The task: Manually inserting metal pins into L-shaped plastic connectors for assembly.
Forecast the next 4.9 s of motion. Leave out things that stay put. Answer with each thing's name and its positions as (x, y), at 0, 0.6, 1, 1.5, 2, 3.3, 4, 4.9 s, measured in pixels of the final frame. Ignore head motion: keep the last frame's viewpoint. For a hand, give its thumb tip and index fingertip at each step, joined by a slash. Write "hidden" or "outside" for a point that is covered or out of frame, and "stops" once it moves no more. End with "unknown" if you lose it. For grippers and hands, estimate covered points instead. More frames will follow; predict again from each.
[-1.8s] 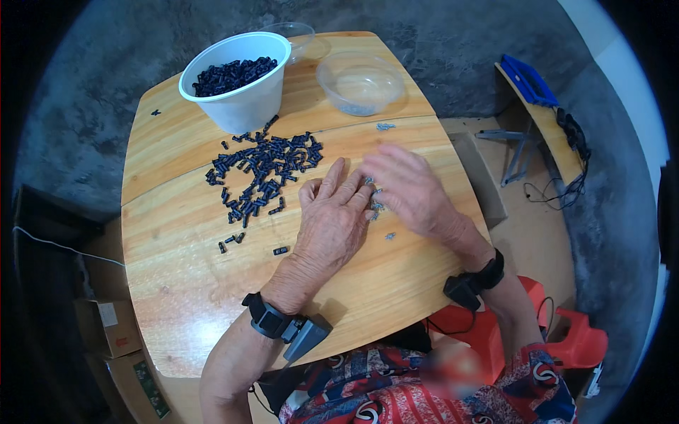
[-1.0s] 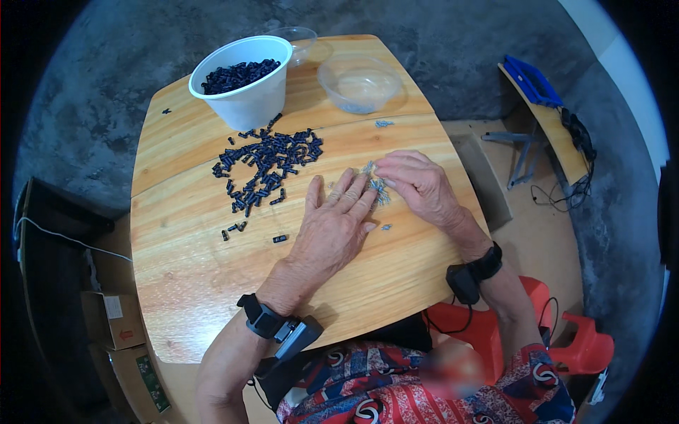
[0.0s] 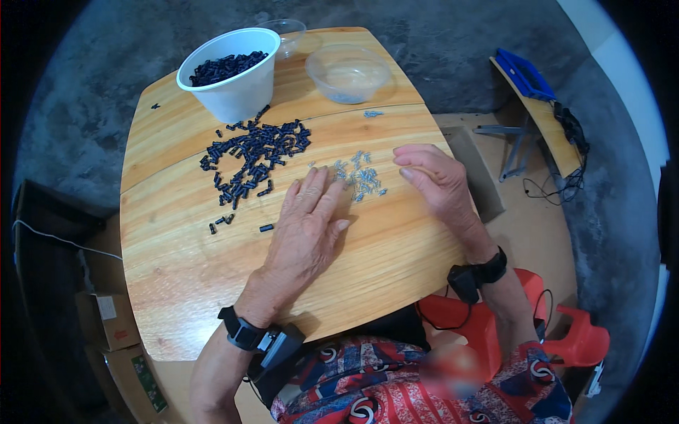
left hand: (338, 224)/(339, 183) (256, 225)/(254, 213) (251, 228)/(251, 218) (259, 233)/(258, 218) (272, 235)/(269, 226) (246, 228)/(245, 220) (247, 226)/(244, 215) (293, 244)/(293, 232)
right hand: (405, 173)/(403, 164) (353, 182)/(347, 174) (312, 159)/(314, 157) (300, 182)/(302, 175) (320, 189)/(318, 188) (252, 141)/(253, 137) (272, 158)/(284, 160) (297, 236)/(296, 231)

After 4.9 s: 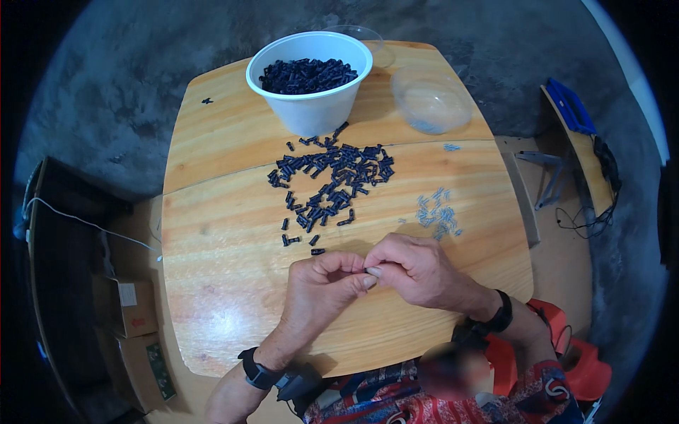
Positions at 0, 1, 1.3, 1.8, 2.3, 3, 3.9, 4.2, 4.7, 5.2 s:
black plastic connector: (366, 271) (375, 257) (369, 255) (372, 256) (373, 254) (377, 257) (375, 251) (377, 256) (377, 260) (375, 253)
small metal pin: (402, 222) (402, 222) (402, 222) (395, 221) (380, 252) (380, 256) (379, 247) stops
left hand: (371, 277)/(370, 264) (372, 262)/(376, 253) (367, 260)/(371, 250) (368, 261)/(373, 252) (370, 261)/(375, 250) (375, 262)/(380, 257) (371, 255)/(378, 251) (372, 259)/(379, 254) (373, 261)/(380, 257) (370, 257)/(377, 250)
right hand: (377, 270)/(377, 265) (419, 211)/(418, 210) (412, 214)/(411, 210) (401, 220)/(408, 218) (391, 249)/(387, 246) (388, 253)/(389, 250) (383, 238)/(380, 238) (380, 243)/(376, 239) (377, 251)/(373, 244) (380, 247)/(368, 238)

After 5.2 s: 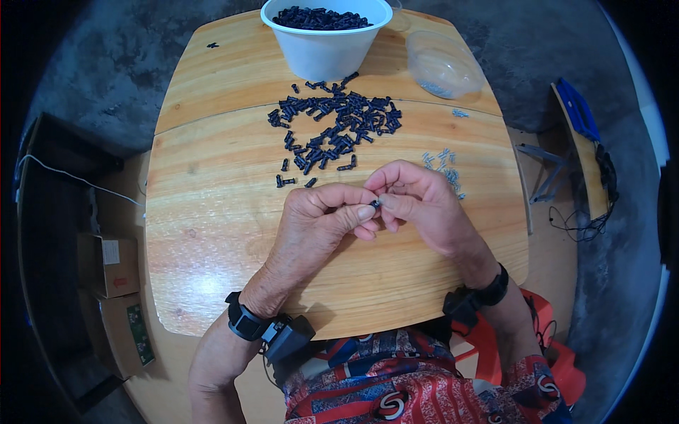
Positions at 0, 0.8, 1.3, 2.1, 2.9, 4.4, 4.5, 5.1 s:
black plastic connector: (376, 204) (372, 201) (374, 206) (374, 211) (397, 245) (370, 205) stops
black plastic connector: (345, 167) (345, 167) (345, 167) (345, 167) (347, 166) (374, 204) (374, 205) (375, 197)
left hand: (370, 206)/(378, 201) (364, 204)/(371, 199) (370, 211)/(374, 203) (361, 220)/(375, 206) (392, 247)/(397, 244) (366, 207)/(374, 206) stops
right hand: (382, 197)/(369, 187) (382, 198)/(379, 199) (384, 204)/(382, 215) (379, 211)/(380, 222) (353, 165)/(355, 162) (387, 206)/(384, 198) (388, 206)/(385, 199) (384, 191)/(383, 190)

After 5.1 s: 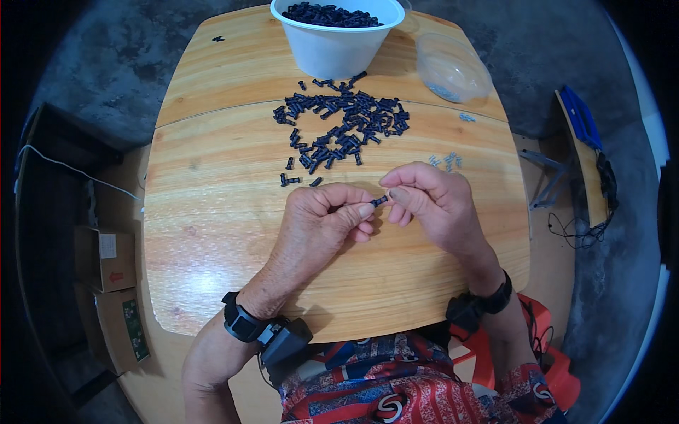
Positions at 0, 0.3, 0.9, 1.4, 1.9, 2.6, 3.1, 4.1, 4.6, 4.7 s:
left hand: (369, 204)/(377, 205) (370, 209)/(376, 210) (373, 213)/(376, 212) (365, 202)/(374, 203) (370, 202)/(376, 204) (369, 202)/(375, 201) (376, 207)/(383, 211) (366, 218)/(374, 229) stops
right hand: (391, 193)/(390, 192) (386, 201)/(387, 202) (377, 207)/(381, 206) (386, 196)/(388, 193) (386, 198)/(387, 193) (375, 217)/(383, 195) (383, 212)/(392, 202) (368, 235)/(385, 223) (363, 243)/(382, 229) (362, 243)/(381, 229)

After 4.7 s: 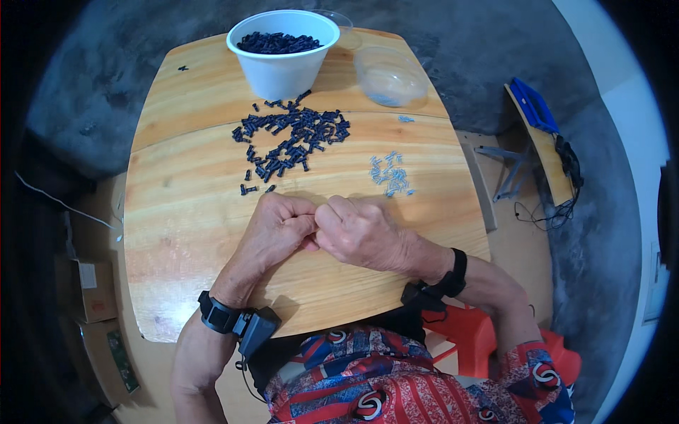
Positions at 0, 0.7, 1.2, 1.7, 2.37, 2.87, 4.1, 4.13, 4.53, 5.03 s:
white plastic tub of black connectors: (282, 53) (282, 53) (282, 53) (282, 53) (281, 54) (281, 59) (237, 155) (258, 157) (240, 205) (246, 232)
left hand: (317, 221)/(327, 230) (320, 221)/(324, 224) (307, 218)/(313, 215) (247, 131)/(250, 119) (252, 46)/(241, 49) (249, 82)/(241, 56) (194, 196)/(193, 159) (206, 205)/(205, 167) (199, 273)/(182, 226) (210, 300)/(181, 244)
right hand: (318, 241)/(333, 225) (404, 200)/(401, 184) (511, 166)/(512, 149) (367, 48)/(357, 34) (275, 65)/(262, 61) (296, 38)/(282, 25) (314, 124)/(303, 114) (320, 126)/(311, 118) (316, 188)/(297, 161) (317, 221)/(302, 192)

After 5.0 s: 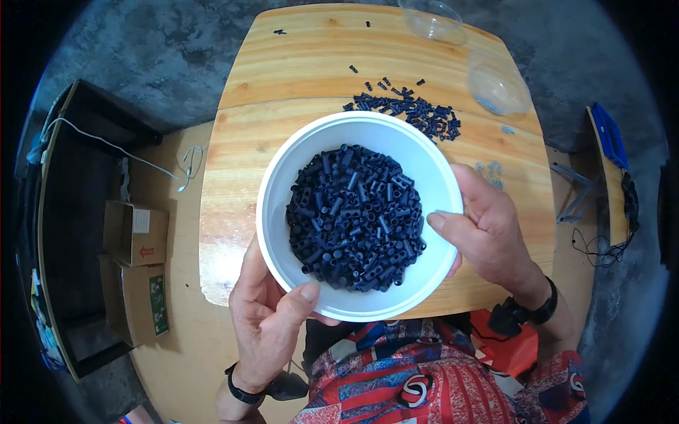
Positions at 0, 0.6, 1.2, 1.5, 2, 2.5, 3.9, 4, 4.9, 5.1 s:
white plastic tub of black connectors: (359, 216) (370, 222) (348, 220) (337, 225) (329, 227) (334, 230) (339, 217) (341, 218) (302, 142) (289, 68)
handful of black connectors: hidden hidden hidden hidden hidden hidden hidden hidden (407, 58) (425, 93)
left hand: (315, 284)/(283, 218) (323, 283)/(303, 224) (290, 285)/(272, 215) (287, 292)/(264, 217) (286, 288)/(265, 218) (288, 285)/(266, 215) (260, 244)/(258, 199) (273, 247)/(268, 198) (211, 167)/(232, 126) (208, 89)/(231, 66)
right hand: (433, 220)/(421, 187) (440, 219)/(428, 190) (424, 207)/(411, 191) (426, 206)/(416, 111) (363, 274)/(296, 221) (358, 292)/(316, 285) (309, 283)/(318, 261) (312, 280)/(315, 257) (382, 13)/(369, 43) (408, 64)/(406, 85)

